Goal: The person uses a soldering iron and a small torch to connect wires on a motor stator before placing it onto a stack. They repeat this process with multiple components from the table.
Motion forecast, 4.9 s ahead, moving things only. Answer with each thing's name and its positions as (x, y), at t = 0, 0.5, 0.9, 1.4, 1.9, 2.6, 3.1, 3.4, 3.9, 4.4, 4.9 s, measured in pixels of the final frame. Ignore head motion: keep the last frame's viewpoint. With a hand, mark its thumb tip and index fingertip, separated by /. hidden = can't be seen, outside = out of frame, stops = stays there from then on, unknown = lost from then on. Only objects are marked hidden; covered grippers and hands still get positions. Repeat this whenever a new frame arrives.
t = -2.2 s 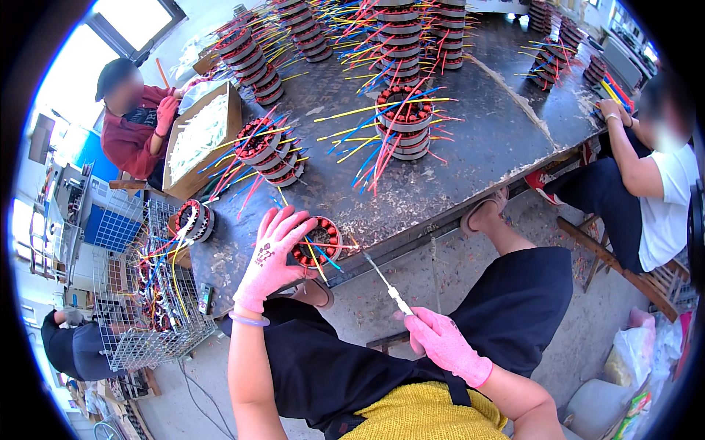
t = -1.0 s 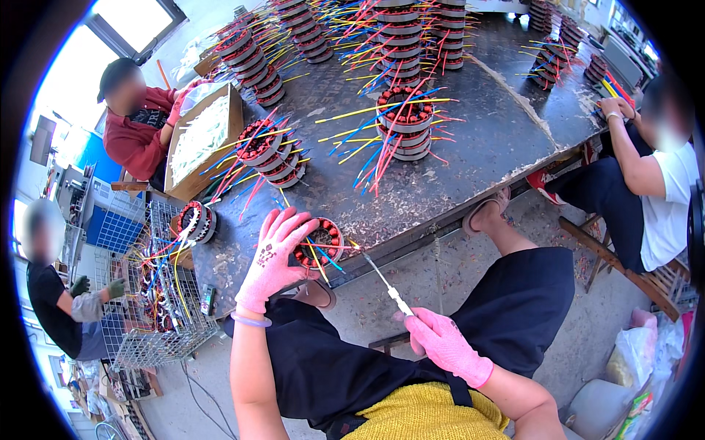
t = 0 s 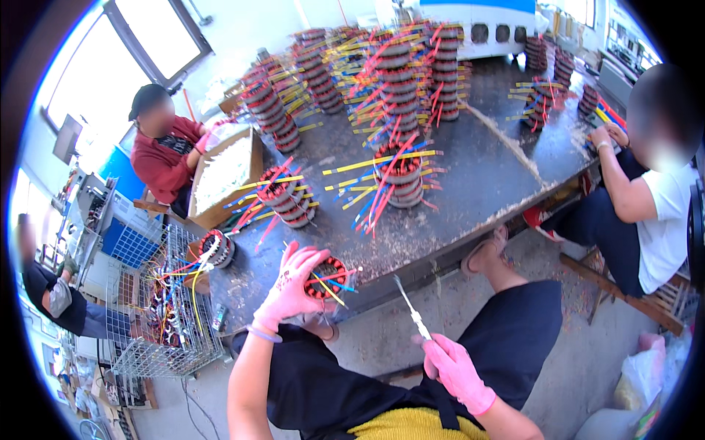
small white-handled torch: (416, 318) (451, 302) (458, 298) (456, 294) (452, 296) (446, 300) (466, 289) (487, 288) (453, 299) (409, 317) (399, 327)
motor stator with red coils and coloured wires: (326, 280) (325, 291) (264, 207) (274, 178) (277, 180) (276, 179) (267, 178) stops
motor stator with red coils and coloured wires: (398, 163) (398, 163) (398, 163) (398, 163) (398, 163) (398, 163) (398, 163) (402, 170) (328, 266) (325, 272) (315, 277)
left hand: (332, 309)/(327, 251) (337, 343)/(330, 245) (286, 239)/(260, 178) (285, 195)/(263, 155) (289, 207)/(268, 155) (293, 201)/(265, 155) (395, 194)/(370, 145) (419, 183)/(397, 135) (349, 287)/(326, 230) (340, 293)/(319, 243) (329, 299)/(312, 250)
right hand: (428, 344)/(414, 343) (461, 330)/(444, 329) (468, 325)/(458, 335) (465, 318)/(465, 340) (463, 319)/(463, 344) (459, 322)/(459, 346) (479, 315)/(460, 316) (496, 312)/(493, 335) (468, 321)/(468, 343) (426, 335)/(433, 356) (410, 348)/(401, 348)

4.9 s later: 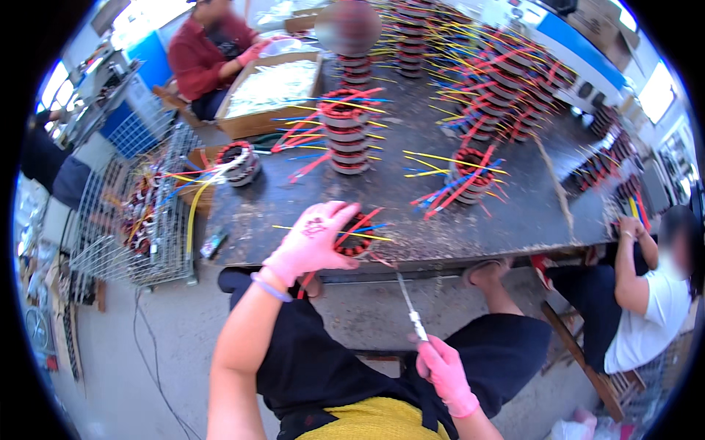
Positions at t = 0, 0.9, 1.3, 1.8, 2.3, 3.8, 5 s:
small white-handled torch: (415, 318) (421, 319) (407, 324) (406, 323) stops
left hand: (353, 264)/(356, 205) (380, 263)/(363, 201) (353, 266)/(360, 205) (349, 263)/(362, 206) unknown
right hand: (422, 343)/(408, 340) (425, 346)/(412, 341) (415, 350)/(402, 346) (412, 350)/(399, 345) stops

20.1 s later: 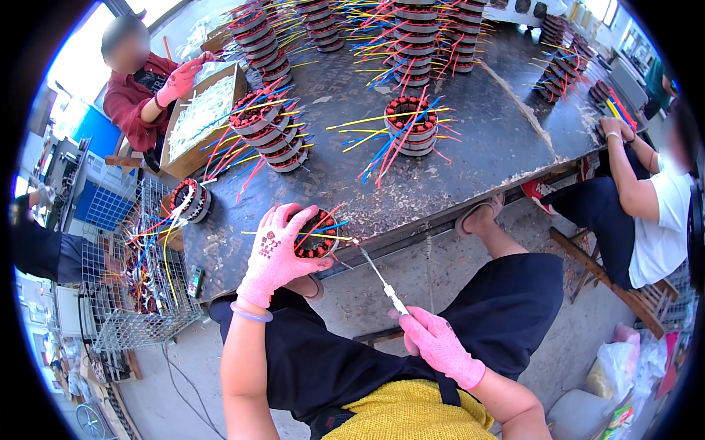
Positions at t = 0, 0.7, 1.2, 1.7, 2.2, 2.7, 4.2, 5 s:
left hand: (323, 262)/(313, 209) (323, 262)/(312, 209) (319, 270)/(321, 214) (319, 271)/(323, 216) (318, 270)/(320, 212) (311, 272)/(317, 213) unknown

